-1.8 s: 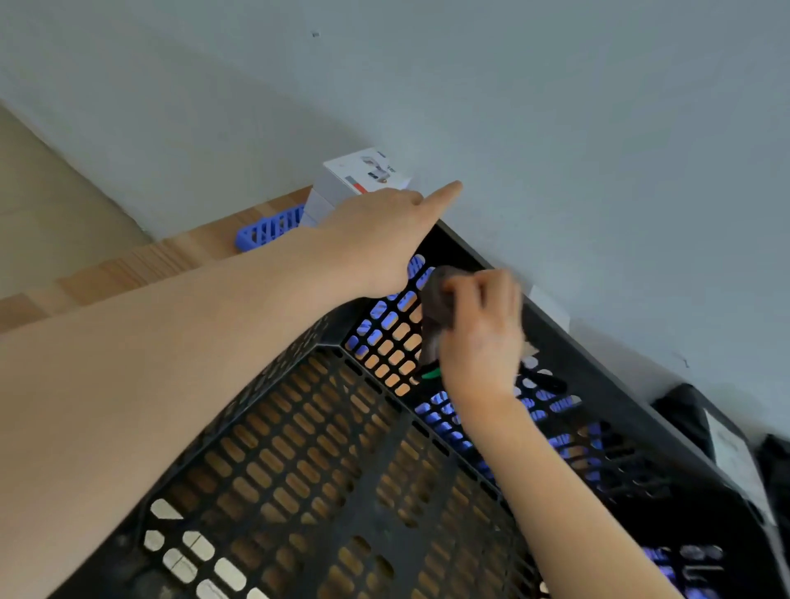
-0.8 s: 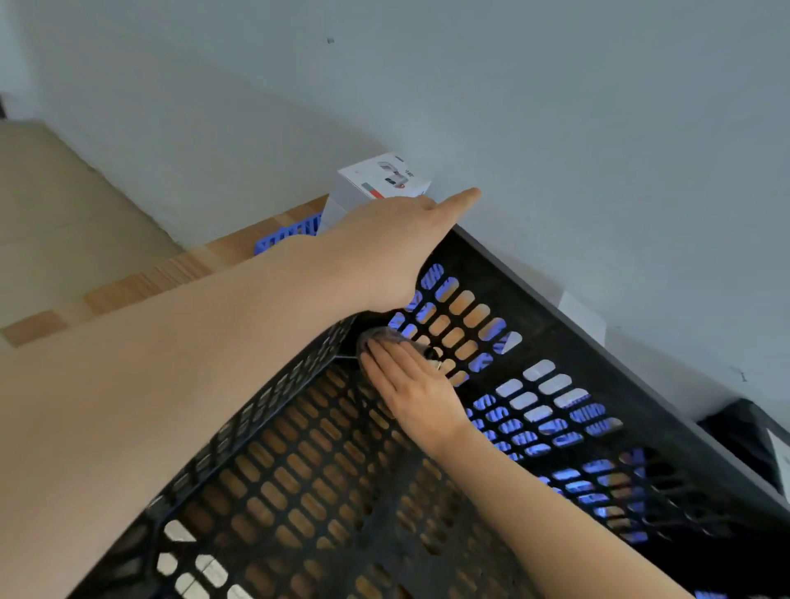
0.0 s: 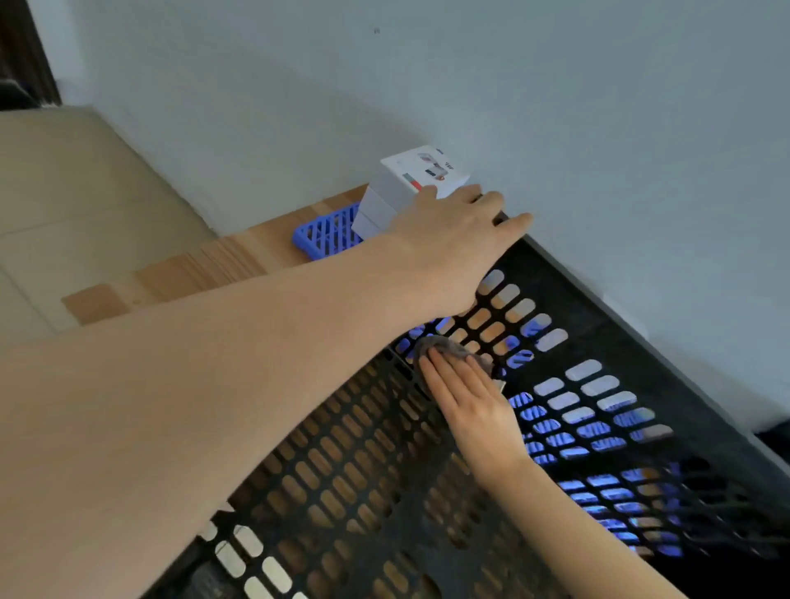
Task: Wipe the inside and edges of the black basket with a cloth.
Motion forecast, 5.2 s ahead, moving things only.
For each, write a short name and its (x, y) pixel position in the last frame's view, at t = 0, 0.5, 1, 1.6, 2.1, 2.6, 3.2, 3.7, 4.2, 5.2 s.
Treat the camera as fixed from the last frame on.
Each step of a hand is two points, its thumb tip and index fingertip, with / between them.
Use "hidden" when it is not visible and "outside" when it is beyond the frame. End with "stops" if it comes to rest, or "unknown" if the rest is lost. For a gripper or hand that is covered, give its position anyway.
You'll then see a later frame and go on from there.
gray cleaning cloth: (444, 350) (589, 338) (465, 412) (591, 363) (489, 420) (602, 388) (499, 436) (600, 433) (532, 452) (582, 486)
left hand: (467, 274)/(533, 199) (486, 289)/(547, 228) (484, 284)/(542, 233) (484, 291)/(545, 230) (480, 290)/(538, 232) (488, 296)/(542, 235) (479, 293)/(539, 237) (473, 296)/(535, 242) (479, 298)/(545, 244) (475, 297)/(534, 238)
right hand: (455, 394)/(435, 356) (610, 396)/(575, 341) (474, 472)/(455, 420) (606, 426)/(583, 361) (505, 476)/(485, 421) (609, 446)/(588, 381) (514, 486)/(492, 440) (608, 493)/(585, 436) (551, 492)/(526, 449) (597, 532)/(578, 482)

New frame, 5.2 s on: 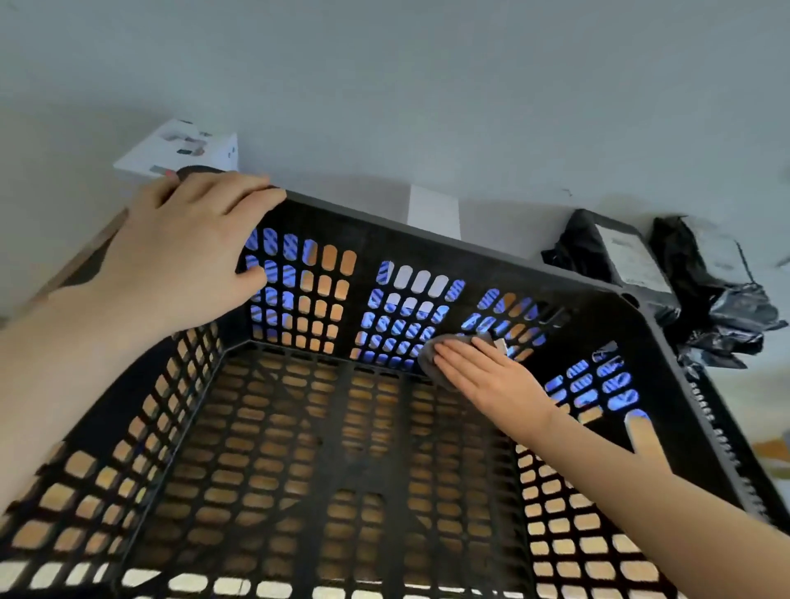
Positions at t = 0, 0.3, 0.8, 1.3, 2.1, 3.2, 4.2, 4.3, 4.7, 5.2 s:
gray cleaning cloth: (449, 352) (498, 302) (448, 372) (495, 373) (517, 304) (534, 309) (481, 369) (466, 381) (563, 317) (553, 349)
left hand: (258, 264)/(275, 185) (260, 274)/(273, 190) (275, 275)/(276, 194) (281, 275)/(276, 198) (389, 273)/(434, 230) (584, 289)/(626, 297) (580, 300)/(628, 300) (578, 298)/(626, 302) (577, 300)/(634, 303) (571, 312)/(633, 303)
right hand: (470, 378)/(448, 350) (515, 326)/(487, 295) (449, 397)/(445, 402) (508, 383)/(508, 338) (513, 315)/(559, 289) (494, 289)/(546, 301) (455, 363)/(486, 375) (451, 376)/(470, 392) (526, 309)/(570, 320) (549, 348)/(577, 359)

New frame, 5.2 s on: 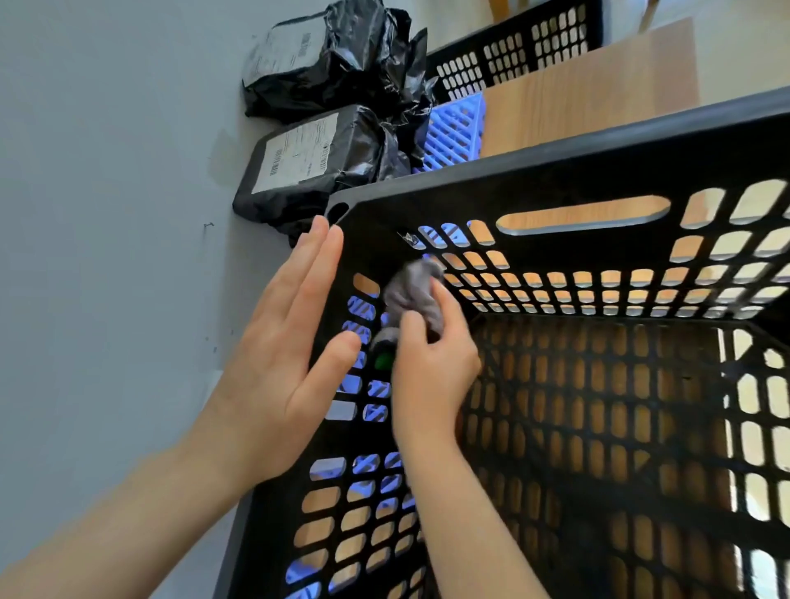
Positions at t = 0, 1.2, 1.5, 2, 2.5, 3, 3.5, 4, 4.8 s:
gray cleaning cloth: (410, 300) (460, 323) (374, 257) (456, 315) (425, 302) (430, 316) (440, 287) (469, 195) (641, 166)
left hand: (355, 327)/(338, 225) (387, 290)/(374, 181) (376, 281)/(363, 177) (381, 280)/(366, 179) (379, 280)/(363, 180) (387, 293)/(357, 168) (312, 264)/(206, 158) (330, 273)/(258, 173) (320, 274)/(257, 182)
right hand: (408, 308)/(422, 268) (461, 333)/(465, 317) (365, 300)/(381, 241) (459, 324)/(471, 302) (423, 329)/(439, 284) (430, 339)/(434, 299) (480, 345)/(430, 312) (507, 228)/(470, 213) (728, 195)/(622, 213)

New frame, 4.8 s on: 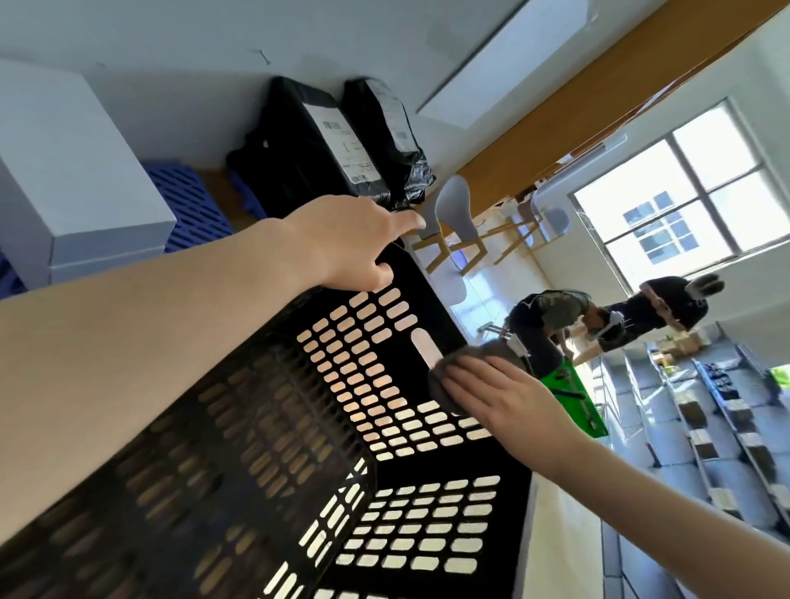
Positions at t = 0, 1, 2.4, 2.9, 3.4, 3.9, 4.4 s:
gray cleaning cloth: (472, 371) (505, 417) (458, 430) (386, 438) (402, 307) (385, 332) (403, 321)
left hand: (392, 260)/(427, 211) (390, 259)/(427, 222) (388, 264)/(422, 222) (386, 262)/(420, 226) (427, 239)/(426, 220) (432, 231)/(425, 214) (437, 229)/(424, 218)
right hand: (478, 399)/(450, 376) (514, 445)/(483, 429) (465, 465)/(446, 455) (394, 483)/(388, 479) (407, 332)/(390, 307) (415, 366)/(392, 326) (409, 353)/(391, 326)

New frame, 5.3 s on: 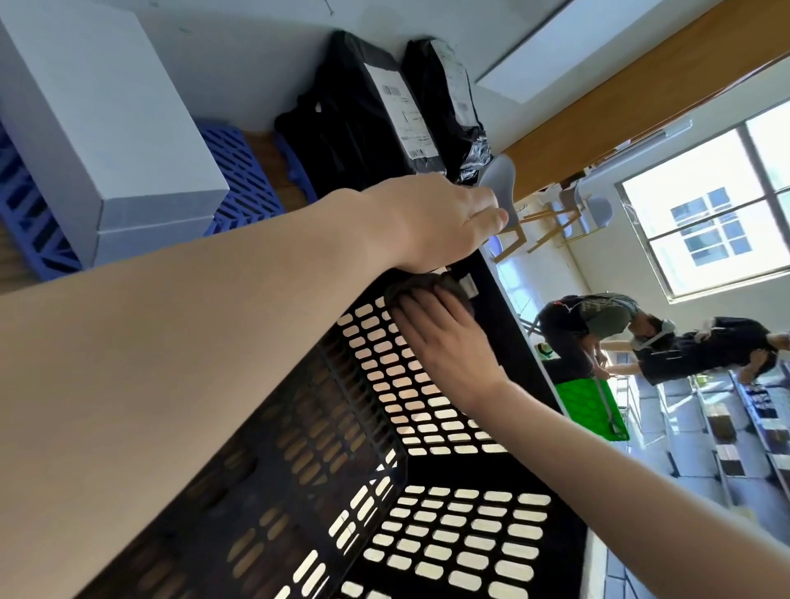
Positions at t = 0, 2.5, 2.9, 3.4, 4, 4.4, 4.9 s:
gray cleaning cloth: (426, 290) hidden hidden (507, 454) (433, 470) (495, 476) (506, 528)

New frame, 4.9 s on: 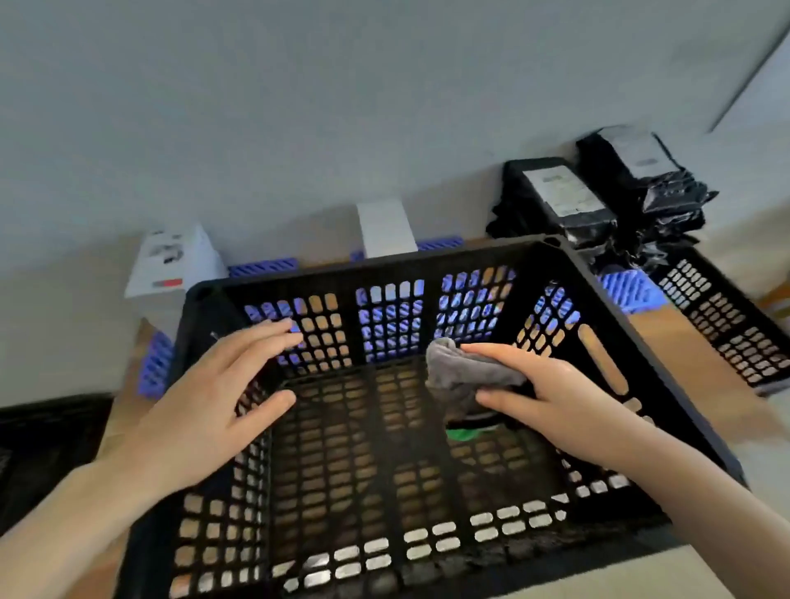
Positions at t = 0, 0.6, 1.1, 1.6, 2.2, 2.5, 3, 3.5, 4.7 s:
gray cleaning cloth: (467, 383) (367, 373) (326, 437) (224, 586) (277, 583) outside (249, 596) (282, 584) outside
left hand: (295, 395)/(303, 331) (236, 483)/(222, 413) (229, 525)/(196, 478) (251, 512)/(188, 487) (250, 526)/(198, 496) (247, 531)/(194, 494) (246, 528)/(196, 494) (250, 512)/(189, 497) (424, 590)/outside
right hand: (473, 394)/(455, 341) (375, 377)/(337, 347) (338, 435)/(292, 423) outside/(176, 583) (288, 579)/(252, 582) outside (268, 595)/(219, 593) (298, 583)/(255, 581) (347, 587)/(276, 598)

